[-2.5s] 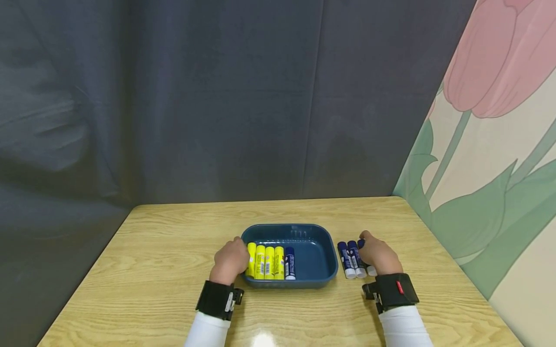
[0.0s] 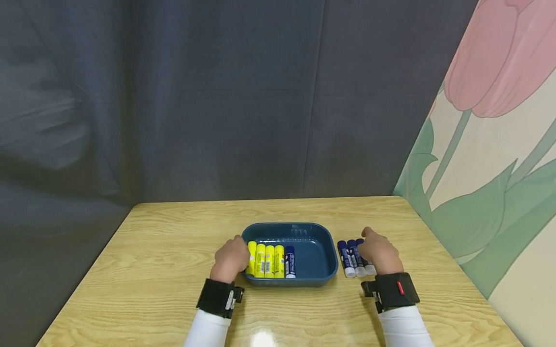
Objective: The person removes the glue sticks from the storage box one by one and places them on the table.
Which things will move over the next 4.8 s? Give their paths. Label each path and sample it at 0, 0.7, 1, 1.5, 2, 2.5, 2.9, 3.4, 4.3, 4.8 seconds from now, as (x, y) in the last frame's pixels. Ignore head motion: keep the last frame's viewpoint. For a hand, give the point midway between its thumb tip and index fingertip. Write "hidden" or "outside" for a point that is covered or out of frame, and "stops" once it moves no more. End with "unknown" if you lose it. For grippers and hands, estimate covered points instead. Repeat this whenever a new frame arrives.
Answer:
blue glue stick: (289, 262) (289, 262) (289, 262) (289, 262) (289, 262) (289, 262) (293, 262) (297, 262) (304, 261) (304, 262)
right hand: (371, 242) (359, 231) (350, 229) (318, 235) (304, 245) (300, 249) (300, 250) (302, 252) (309, 253) (308, 253)

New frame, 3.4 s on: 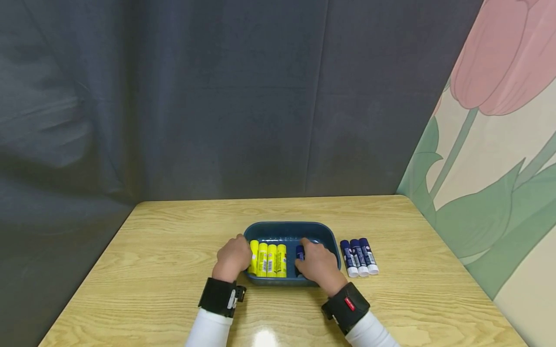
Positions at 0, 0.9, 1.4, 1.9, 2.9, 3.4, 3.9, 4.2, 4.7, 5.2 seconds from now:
blue glue stick: (300, 261) (306, 261) (306, 262) (306, 261) (306, 261) (305, 261) (307, 260) (310, 257) (321, 251) (334, 246)
right hand: (304, 252) (311, 253) (310, 253) (310, 252) (310, 253) (310, 253) (311, 250) (312, 246) (321, 237) (335, 231)

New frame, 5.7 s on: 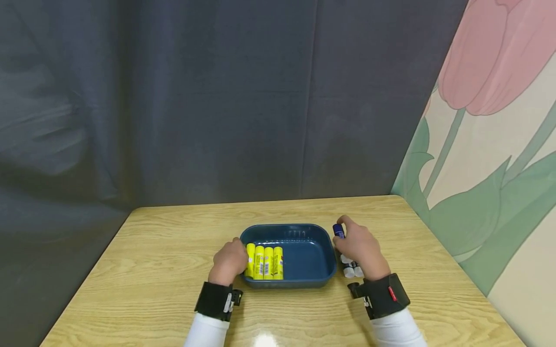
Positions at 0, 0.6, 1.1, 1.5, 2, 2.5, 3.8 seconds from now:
blue glue stick: (342, 244) (361, 245) (371, 248) (376, 248) (376, 251) (374, 255) (373, 255)
right hand: (344, 231) (363, 234) (375, 237) (379, 236) stops

